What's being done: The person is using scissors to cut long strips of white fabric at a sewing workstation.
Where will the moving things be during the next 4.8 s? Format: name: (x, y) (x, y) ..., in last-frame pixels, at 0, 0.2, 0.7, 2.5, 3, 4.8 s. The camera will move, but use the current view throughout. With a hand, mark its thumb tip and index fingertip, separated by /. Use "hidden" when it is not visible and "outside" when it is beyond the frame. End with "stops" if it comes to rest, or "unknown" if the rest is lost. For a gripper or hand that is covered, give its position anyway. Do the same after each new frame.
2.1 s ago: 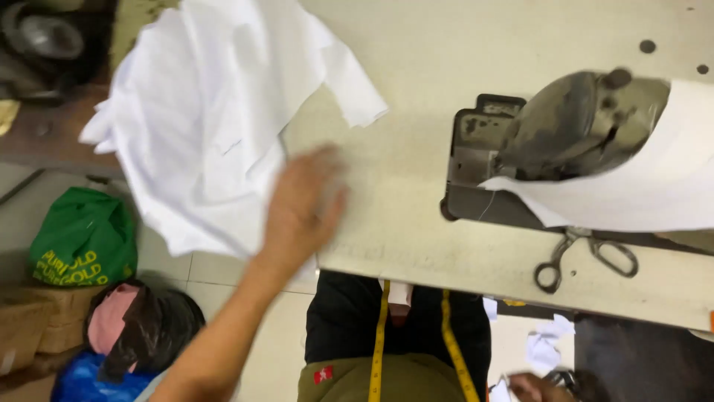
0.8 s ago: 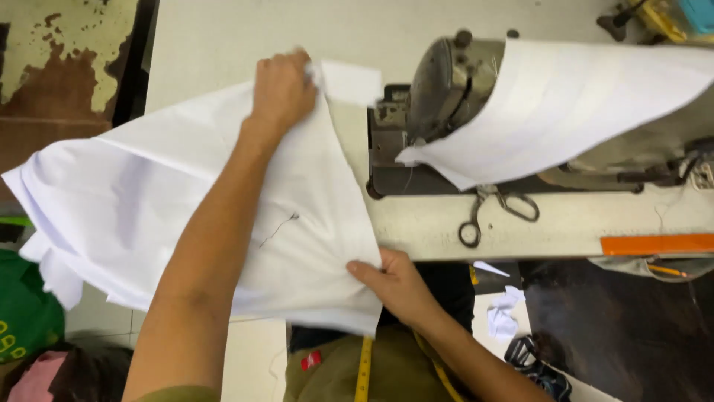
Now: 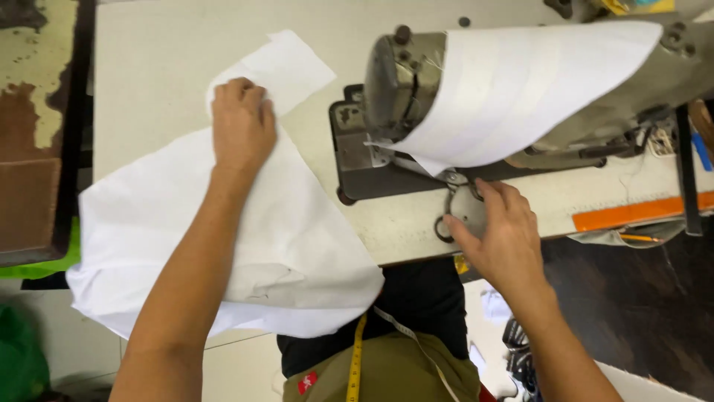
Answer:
large white fabric piece: (240, 229) (231, 230) (199, 250) (240, 218) (220, 218) (386, 328)
marked white fabric panel: (524, 89) (524, 89) (524, 89) (524, 89) (524, 89) (589, 371)
metal scissors: (457, 188) (456, 186) hidden hidden (524, 190) (519, 179)
left hand: (263, 101)/(262, 97) (268, 111)/(272, 96) (261, 173)/(242, 133) (355, 139)/(348, 99) (332, 152)/(320, 121) (390, 332)/(402, 331)

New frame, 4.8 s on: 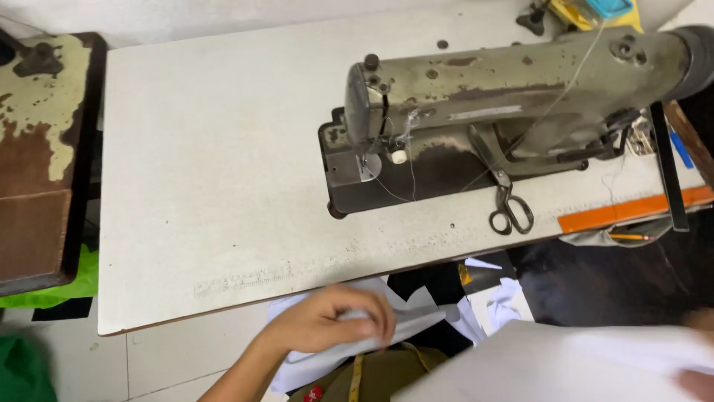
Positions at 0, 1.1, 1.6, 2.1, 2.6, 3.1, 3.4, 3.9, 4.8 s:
marked white fabric panel: (580, 369) (251, 174) stops
white thread spool: hidden hidden outside outside outside (538, 323) (573, 347) (546, 306) outside
left hand: (379, 333)/(392, 333) (527, 115)/(565, 77) outside unknown
right hand: (625, 374)/(598, 352) outside (682, 16)/outside outside outside (547, 324)/(535, 269) (579, 335)/(565, 293) (558, 296)/(548, 269) outside

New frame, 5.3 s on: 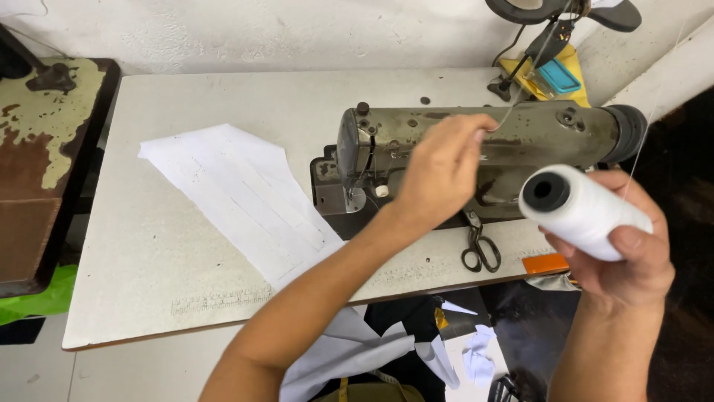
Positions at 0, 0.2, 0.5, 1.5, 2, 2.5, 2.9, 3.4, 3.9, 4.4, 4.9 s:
white thread spool: (582, 212) (581, 219) (577, 207) (602, 48) hidden hidden hidden hidden hidden hidden hidden
left hand: (476, 142)/(494, 134) (476, 166)/(496, 160) (408, 172)/(428, 165) outside/(588, 1) unknown
right hand: (619, 236)/(580, 188) (615, 239)/(578, 194) (596, 230)/(571, 192) (651, 31)/(633, 19) unknown

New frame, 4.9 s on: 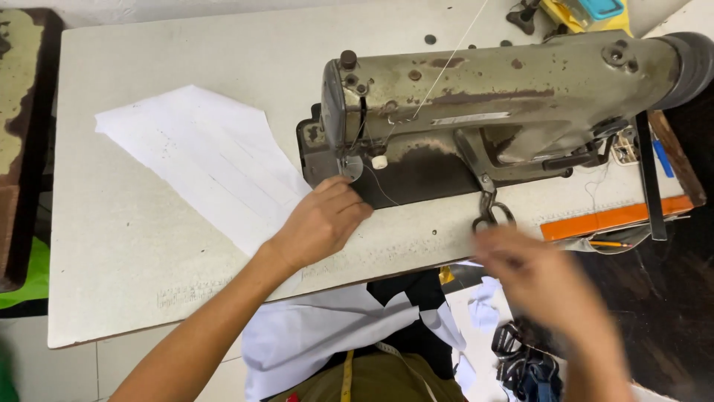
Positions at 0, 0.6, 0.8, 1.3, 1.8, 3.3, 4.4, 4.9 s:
metal scissors: (488, 189) (488, 189) (488, 189) (474, 170) (432, 244) (478, 206) (479, 194) (479, 194)
left hand: (368, 208)/(369, 211) (349, 205)/(349, 209) (346, 207)/(346, 211) (337, 223)/(336, 227) (337, 237)/(336, 236) (313, 174)/(314, 175) (334, 165)/(334, 167) (336, 163)/(337, 163)
right hand: (486, 243)/(477, 233) (657, 124)/(657, 106) (590, 143)/(580, 127) (463, 168)/(480, 146) (403, 243)/(405, 235) (421, 183)/(426, 179) unknown

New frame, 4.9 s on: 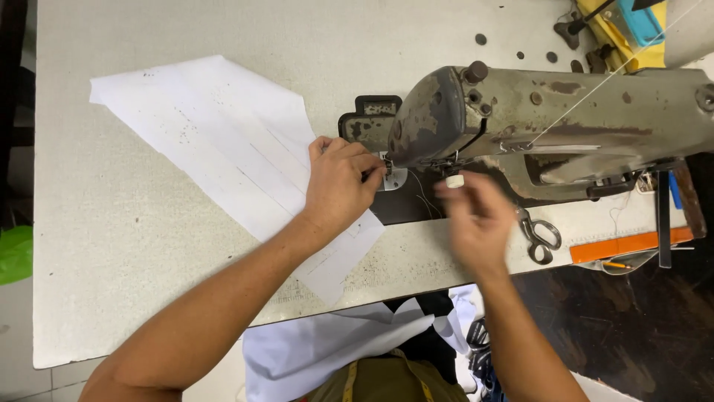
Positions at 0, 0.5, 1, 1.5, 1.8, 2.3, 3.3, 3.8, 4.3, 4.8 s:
right hand: (454, 189)/(446, 183) (413, 170)/(402, 174) (410, 170)/(402, 175) (412, 170)/(404, 176) (413, 170)/(406, 179) (413, 168)/(407, 178) (412, 166)/(407, 180) (412, 171)/(409, 184) stops

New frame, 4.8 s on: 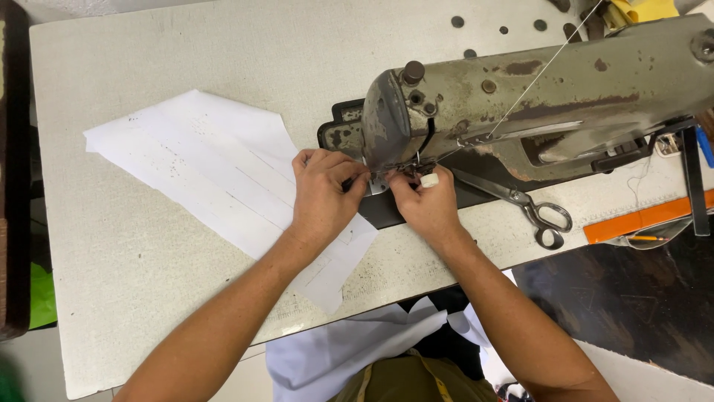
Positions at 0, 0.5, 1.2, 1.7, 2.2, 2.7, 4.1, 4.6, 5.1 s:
left hand: (367, 173)/(366, 173) (368, 173)/(367, 172) (368, 172)/(367, 171) (368, 174)/(367, 173) (368, 172)/(367, 172) (368, 173)/(367, 173) (367, 174)/(370, 170) (361, 191)/(360, 185) (350, 192)/(350, 183)
right hand: (400, 173)/(396, 186) (401, 173)/(400, 189) (399, 172)/(399, 188) (398, 171)/(396, 186) (390, 171)/(394, 189) (375, 172)/(384, 189) (459, 144)/(425, 144) (421, 215)/(424, 212) (388, 184)/(386, 180)

